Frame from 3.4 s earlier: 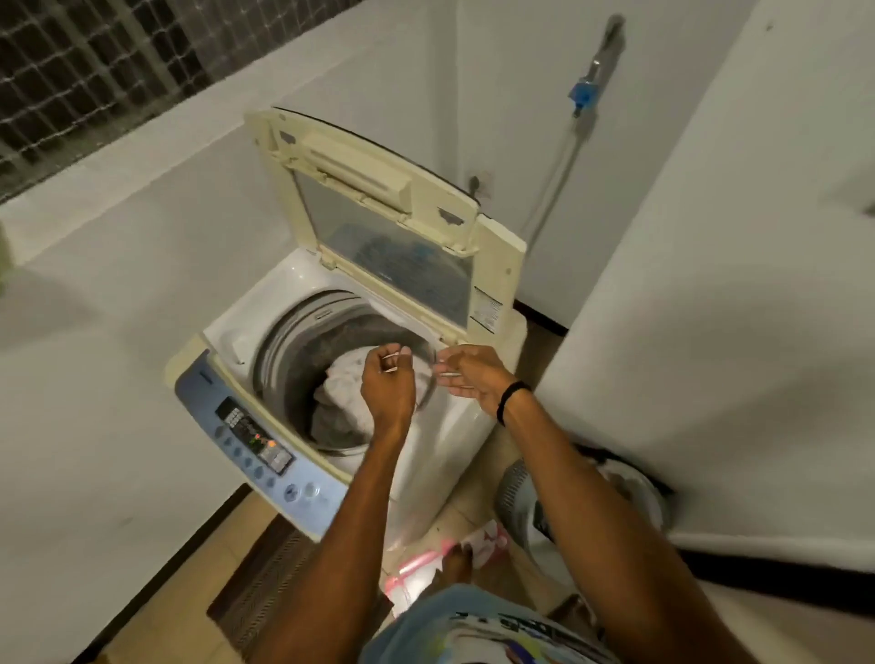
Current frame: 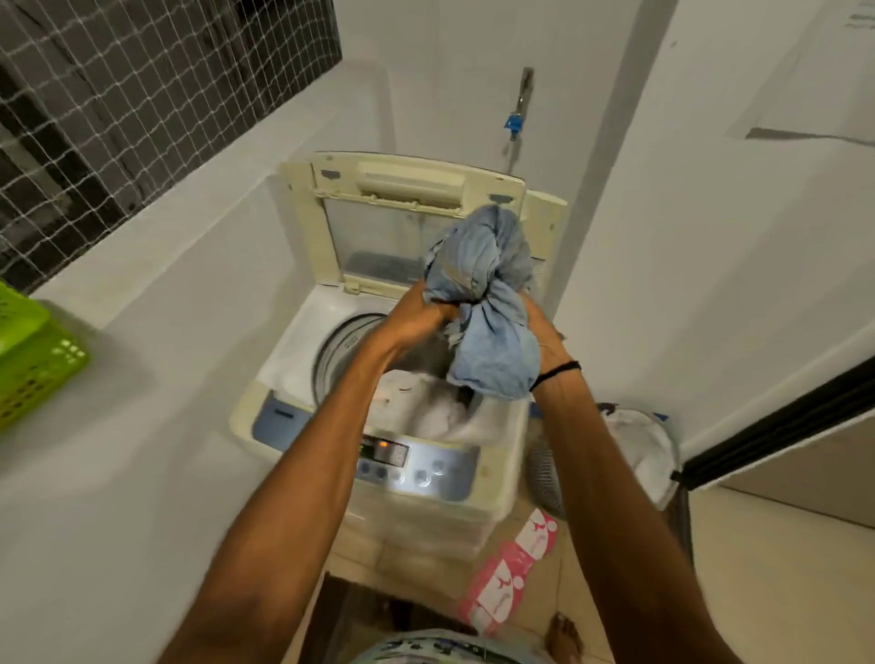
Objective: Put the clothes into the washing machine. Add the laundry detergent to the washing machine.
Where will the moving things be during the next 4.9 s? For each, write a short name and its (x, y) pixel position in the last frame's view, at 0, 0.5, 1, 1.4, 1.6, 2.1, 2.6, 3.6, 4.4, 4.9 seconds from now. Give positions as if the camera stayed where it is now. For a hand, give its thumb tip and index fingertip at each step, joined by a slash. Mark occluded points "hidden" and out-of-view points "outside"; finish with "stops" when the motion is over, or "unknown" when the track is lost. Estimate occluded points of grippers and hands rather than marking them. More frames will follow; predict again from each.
bundle of blue clothes: (485, 294) (423, 343) (407, 359) (411, 407) (401, 408) stops
white detergent drawer: hidden hidden hidden (406, 306) (406, 306) (406, 306) (406, 306) (415, 309) (414, 320) (414, 323)
left hand: (458, 315)/(457, 294) (347, 313)/(355, 304) (338, 322)/(347, 319) (347, 354)/(349, 364) (352, 354)/(355, 366) (359, 335)/(362, 334) (368, 288)/(372, 291) (401, 294)/(408, 314) (394, 299)/(398, 332) (362, 315)/(373, 343)

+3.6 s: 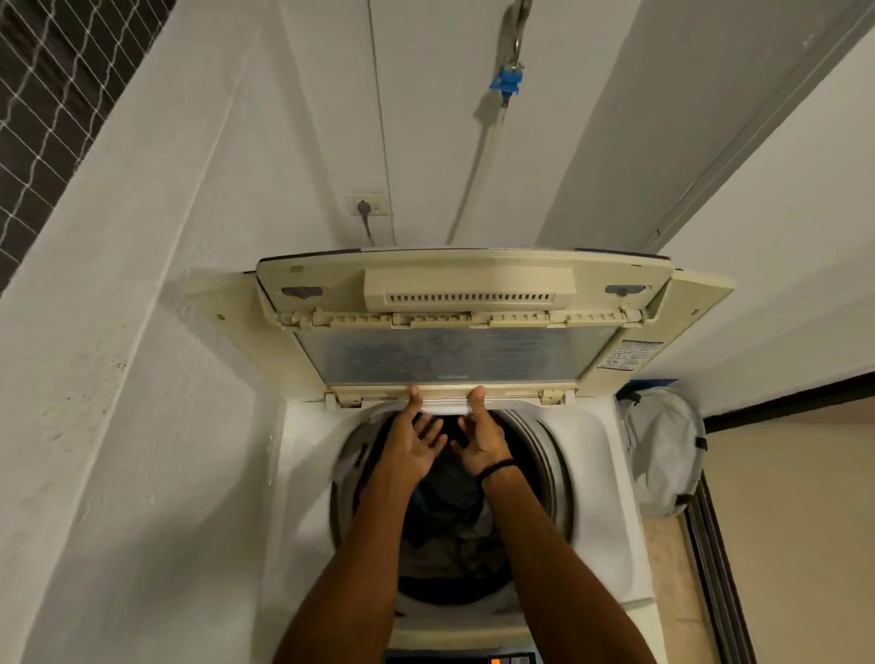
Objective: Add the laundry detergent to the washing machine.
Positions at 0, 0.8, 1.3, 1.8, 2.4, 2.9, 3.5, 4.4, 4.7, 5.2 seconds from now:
white detergent drawer: (446, 403) (451, 420) stops
left hand: (425, 391)/(432, 404) (424, 411)/(430, 438) (395, 466)/(411, 482) (259, 522)/(287, 525) unknown
right hand: (472, 389)/(461, 404) (472, 418)/(484, 451) (462, 475)/(464, 479) (369, 470)/(357, 493) unknown

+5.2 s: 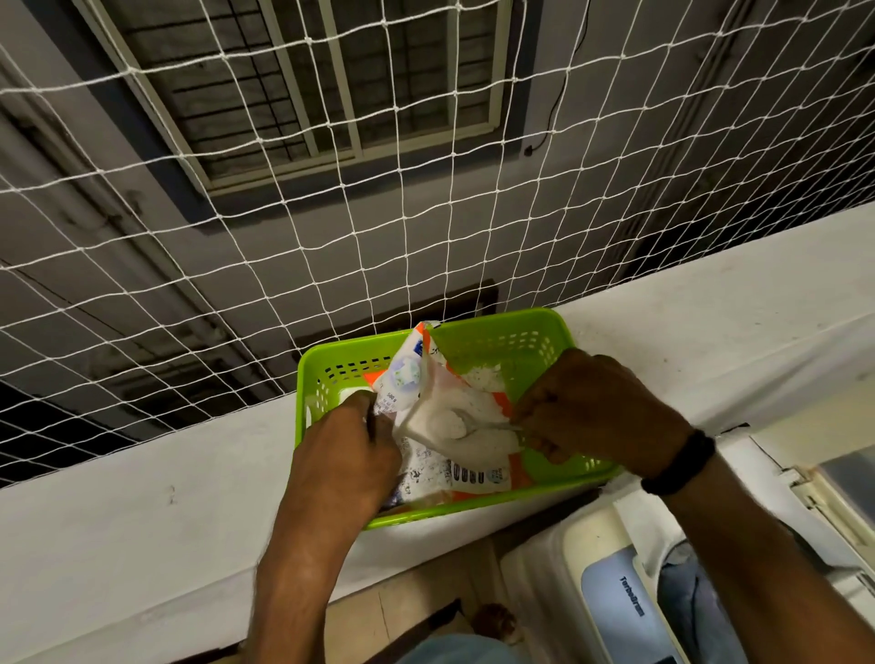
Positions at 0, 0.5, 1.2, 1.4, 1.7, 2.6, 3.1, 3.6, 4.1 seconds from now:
metal spoon: (481, 426) (487, 421) (686, 495) (811, 546) outside outside outside (872, 517) (564, 422)
white and orange detergent packet: (437, 424) (443, 425) (399, 409) stops
left hand: (379, 405)/(382, 416) (398, 414)/(371, 360) (615, 417)/(613, 404) (743, 439)/(741, 431) (840, 507)/(841, 511) (848, 571)/(836, 603) (845, 554)/(835, 581) (791, 452)/(807, 447) (420, 374)/(426, 351)
right hand: (521, 417)/(528, 426) (552, 423)/(538, 432) (780, 535)/(741, 524) outside/(864, 588) outside outside outside outside (623, 413)/(612, 413)

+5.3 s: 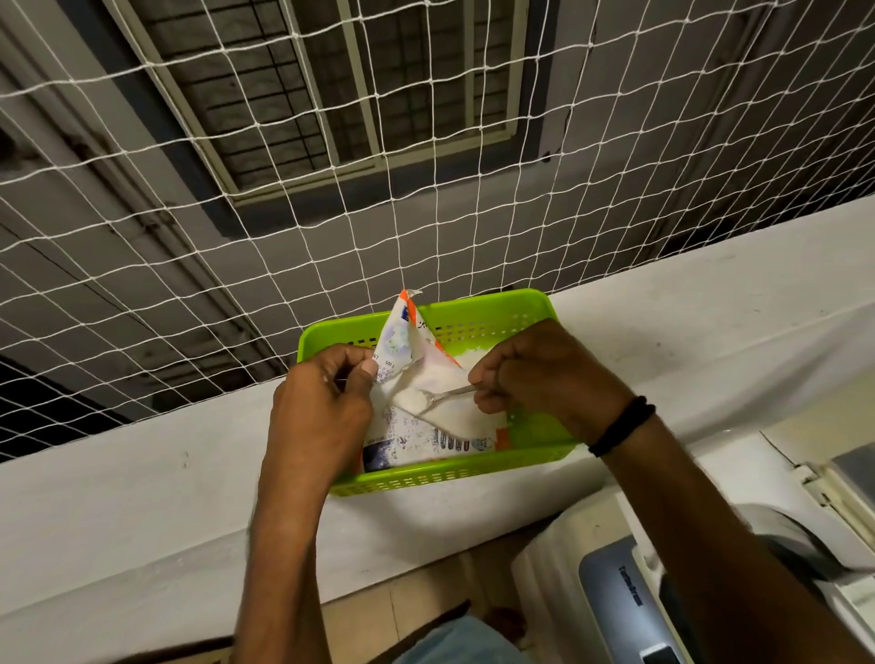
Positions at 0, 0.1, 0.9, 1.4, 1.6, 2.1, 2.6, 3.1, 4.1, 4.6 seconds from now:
metal spoon: (443, 396) (452, 387) (624, 373) outside outside outside outside outside (499, 388) (531, 401)
white and orange detergent packet: (424, 394) (427, 394) (398, 403) (398, 403) (398, 403) (398, 403) (398, 403) (398, 403) (431, 391) (430, 407)
left hand: (365, 359)/(379, 363) (368, 360)/(381, 361) (525, 273)/(532, 275) (860, 405)/(848, 428) outside outside outside/(874, 584) (844, 388)/(836, 385) (402, 386)/(375, 324) (403, 437)/(447, 426)
right hand: (489, 377)/(481, 389) (503, 367)/(494, 378) (709, 387)/(695, 384) outside outside outside outside outside (547, 376)/(527, 370) (565, 417)/(558, 409)

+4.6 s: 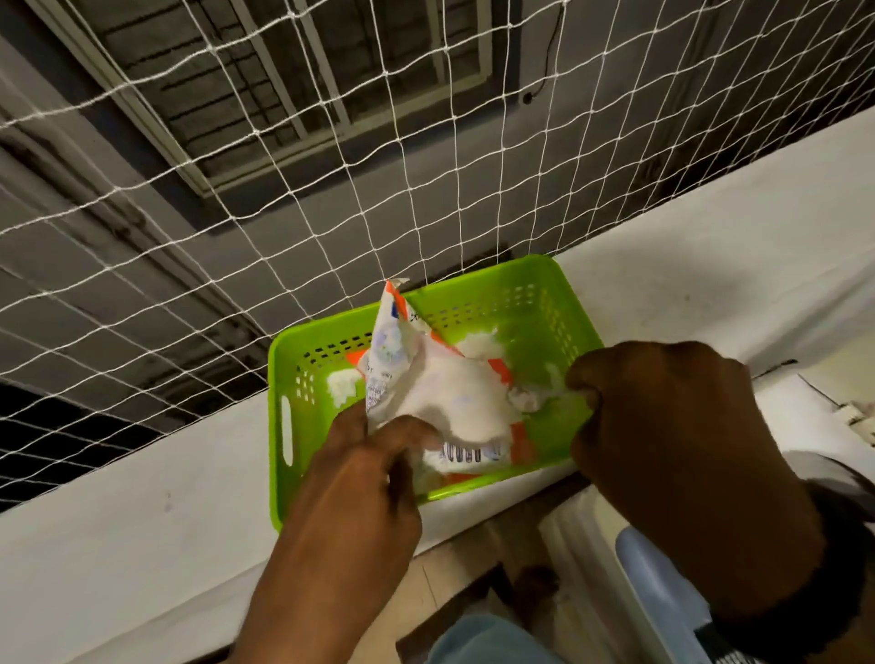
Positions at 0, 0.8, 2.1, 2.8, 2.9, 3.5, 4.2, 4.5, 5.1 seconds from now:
metal spoon: (550, 394) (475, 414) (462, 407) (541, 409) (580, 408) outside outside outside outside
white and orange detergent packet: (435, 397) (429, 414) (426, 399) (426, 373) stops
left hand: (403, 455)/(453, 436) (382, 470)/(420, 442) (367, 463)/(413, 434) (394, 403)/(413, 366) (432, 385)/(435, 340) outside outside outside (874, 368)/(867, 336)
right hand: (594, 411)/(583, 399) (512, 401)/(505, 388) (512, 376)/(486, 395) (624, 383)/(605, 403) (668, 390)/(642, 407) outside outside outside outside

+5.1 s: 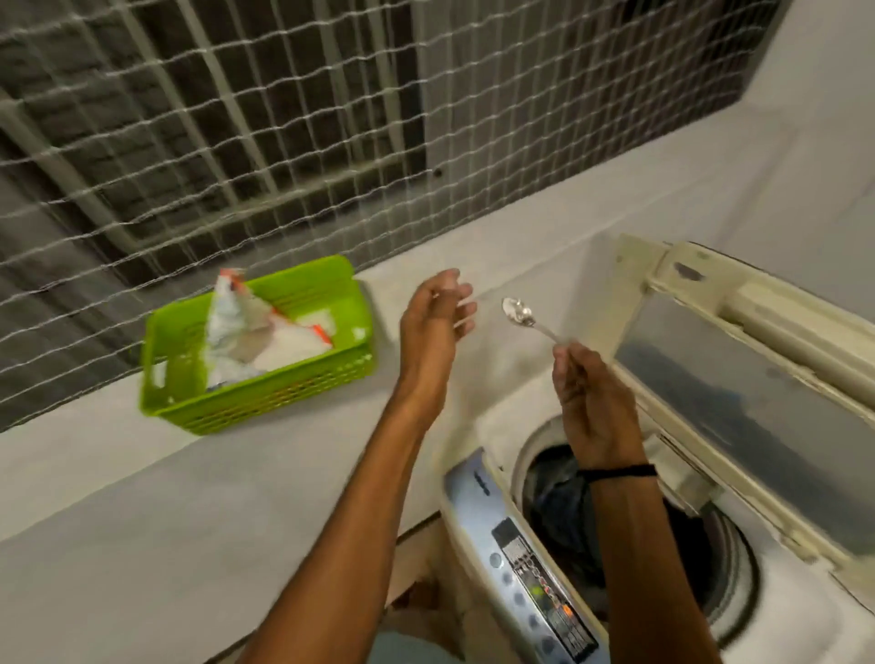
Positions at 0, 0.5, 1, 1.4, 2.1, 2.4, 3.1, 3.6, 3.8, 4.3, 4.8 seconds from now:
metal spoon: (536, 324) (302, 313) (281, 329) (272, 340) (269, 349) (278, 346) (287, 320) (376, 309) (479, 331) (598, 416) (695, 485)
left hand: (451, 284)/(459, 273) (198, 305)/(198, 301) (223, 336)/(216, 349) (219, 330)/(216, 343) (221, 330)/(216, 340) (219, 329)/(214, 339) (226, 330)/(220, 323) (285, 256)/(273, 242) (399, 263)/(392, 256) (633, 411)/(641, 412) (648, 436)/(646, 452)
right hand: (573, 351)/(567, 344) (339, 310)/(325, 306) (295, 313)/(307, 306) (291, 329)/(302, 332) (296, 333)/(292, 338) (301, 328)/(296, 329) (337, 304)/(320, 311) (432, 313)/(417, 315) (529, 341)/(514, 341) unknown

